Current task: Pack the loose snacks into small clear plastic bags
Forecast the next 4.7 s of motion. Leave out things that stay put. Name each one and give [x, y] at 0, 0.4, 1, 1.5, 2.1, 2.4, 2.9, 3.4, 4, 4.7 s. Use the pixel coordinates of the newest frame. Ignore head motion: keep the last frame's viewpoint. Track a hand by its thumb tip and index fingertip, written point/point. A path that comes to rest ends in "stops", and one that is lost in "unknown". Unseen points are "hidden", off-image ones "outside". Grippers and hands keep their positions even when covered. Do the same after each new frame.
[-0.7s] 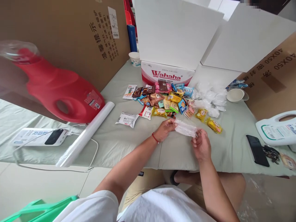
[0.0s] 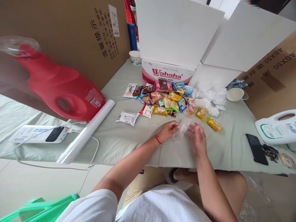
clear plastic bag: [182, 128] [183, 128] [186, 127] [188, 129] [188, 136] [182, 144] [189, 137] [184, 140] [185, 142] [185, 145]
left hand: [182, 127]/[179, 129] [172, 118]/[169, 119] [171, 117]/[167, 119] [175, 119]/[170, 121] [171, 134]/[166, 127] [158, 148]/[151, 142] unknown
right hand: [194, 126]/[193, 123] [198, 131]/[199, 131] [198, 133]/[200, 132] [189, 138]/[190, 134] [208, 133]/[207, 133] [193, 127]/[195, 126] [212, 131]/[208, 132] [196, 124]/[196, 125] [214, 124]/[209, 127] [209, 132]/[207, 133]

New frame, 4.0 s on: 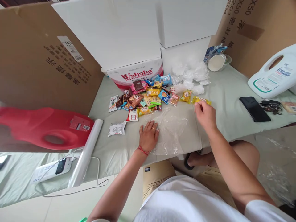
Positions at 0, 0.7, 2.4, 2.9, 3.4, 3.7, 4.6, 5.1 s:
pair of dark brown snack packets: [123, 97] [123, 97] [108, 98] [121, 104] [132, 108] [176, 134] [166, 126] [166, 124]
left hand: [160, 130]/[161, 125] [159, 136]/[157, 128] [108, 103]/[108, 98] [118, 112]/[120, 100] [131, 117]/[131, 105] [168, 141]/[174, 120] [158, 137]/[159, 129] [158, 136]/[156, 127]
right hand: [194, 103]/[192, 108] [195, 113]/[194, 114] unknown

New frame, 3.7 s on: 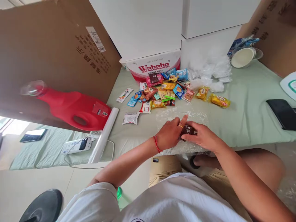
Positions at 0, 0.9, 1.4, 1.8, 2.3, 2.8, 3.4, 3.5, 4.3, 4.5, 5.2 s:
pair of dark brown snack packets: [188, 130] [178, 121] [178, 120] [179, 122] [179, 122] [179, 124] [179, 124] [179, 124] hidden hidden hidden
brown chocolate wafer packet: [154, 78] [154, 78] [154, 78] [154, 78] [154, 78] [151, 76] [181, 118] [180, 119] [178, 122] stops
left hand: [179, 136]/[188, 116] [169, 131]/[170, 123] [169, 130]/[167, 121] stops
right hand: [183, 135]/[181, 126] [183, 126]/[180, 118] [181, 125]/[182, 119] [184, 125]/[178, 117] [178, 120]/[176, 113] [152, 77]/[152, 77] [183, 114]/[185, 112] [183, 115]/[183, 113] [180, 125]/[174, 122] [181, 119]/[177, 120] [180, 126]/[175, 118]

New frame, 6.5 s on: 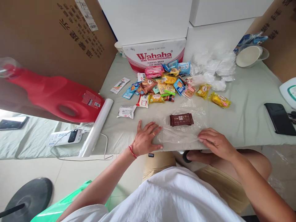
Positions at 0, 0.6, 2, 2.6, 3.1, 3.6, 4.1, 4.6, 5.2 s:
clear plastic bag: [181, 128] [181, 118] [180, 120] [174, 123] [178, 122] [185, 121] [180, 120] [190, 122] [212, 114]
brown chocolate wafer packet: [181, 120] [181, 120] [183, 119] [175, 123] [174, 123] [181, 120] [181, 120] [190, 122] [212, 114]
left hand: [163, 146]/[163, 128] [155, 119]/[156, 122] [178, 119]/[177, 117] [143, 109]/[147, 111] [166, 122]/[162, 123] [175, 119]/[179, 118] [182, 121]/[174, 116] [191, 142]/[195, 139] [203, 120]/[203, 115]
right hand: [202, 139]/[196, 140] [192, 109]/[195, 112] [178, 105]/[178, 108] [181, 126]/[170, 127] [179, 127]/[170, 128] [196, 111]/[191, 110] [189, 126]/[186, 125] [199, 127]/[191, 126] [215, 118]/[216, 111]

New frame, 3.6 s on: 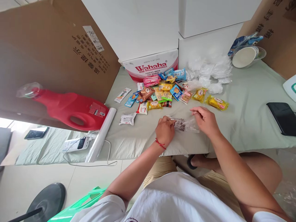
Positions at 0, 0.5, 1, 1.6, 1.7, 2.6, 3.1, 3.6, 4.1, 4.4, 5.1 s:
clear plastic bag: [182, 125] [178, 125] [186, 126] [207, 117] [221, 109] [248, 61] stops
brown chocolate wafer packet: [179, 125] [178, 125] [186, 126] [207, 117] [221, 109] [249, 61] stops
clear plastic bag: hidden hidden hidden hidden hidden [214, 87] [214, 87] [201, 86] [208, 86] [201, 107] [195, 116]
left hand: [172, 124]/[176, 122] [178, 126]/[171, 121] [188, 147]/[191, 143] [198, 123]/[198, 119] [202, 124]/[204, 119] [210, 133]/[209, 134] [211, 137]/[202, 137] [208, 127]/[198, 129] [202, 111]/[200, 117] [190, 100]/[193, 105] [177, 106]/[178, 111]
right hand: [191, 115]/[187, 114] [186, 131]/[183, 130] [194, 132]/[187, 130] [209, 122]/[211, 114] [222, 112]/[227, 106] [251, 52]/[248, 56] unknown

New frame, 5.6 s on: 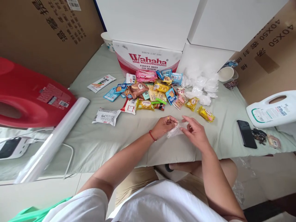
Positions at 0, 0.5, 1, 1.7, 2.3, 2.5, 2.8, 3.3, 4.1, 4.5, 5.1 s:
clear plastic bag: [176, 129] [187, 132] [184, 130] [196, 138] [178, 128] [180, 129] [181, 126] [179, 121] [183, 126] [186, 124] [190, 138]
left hand: [179, 125]/[176, 123] [175, 118]/[173, 118] [180, 128]/[177, 128] [175, 120]/[172, 122] [178, 126]/[174, 126] [180, 130]/[177, 128] [176, 124]/[172, 124] [173, 120]/[168, 119] [175, 118]/[172, 121] [178, 143]/[179, 145] [183, 139]/[183, 142]
right hand: [184, 127]/[183, 119] [194, 134]/[191, 135] [188, 132]/[191, 123] [200, 138]/[203, 131] [193, 134]/[194, 128] [184, 133]/[184, 129] [189, 130]/[190, 131] [198, 138]/[201, 134] [198, 117]/[198, 118] [204, 123]/[192, 126] [195, 135]/[192, 127]

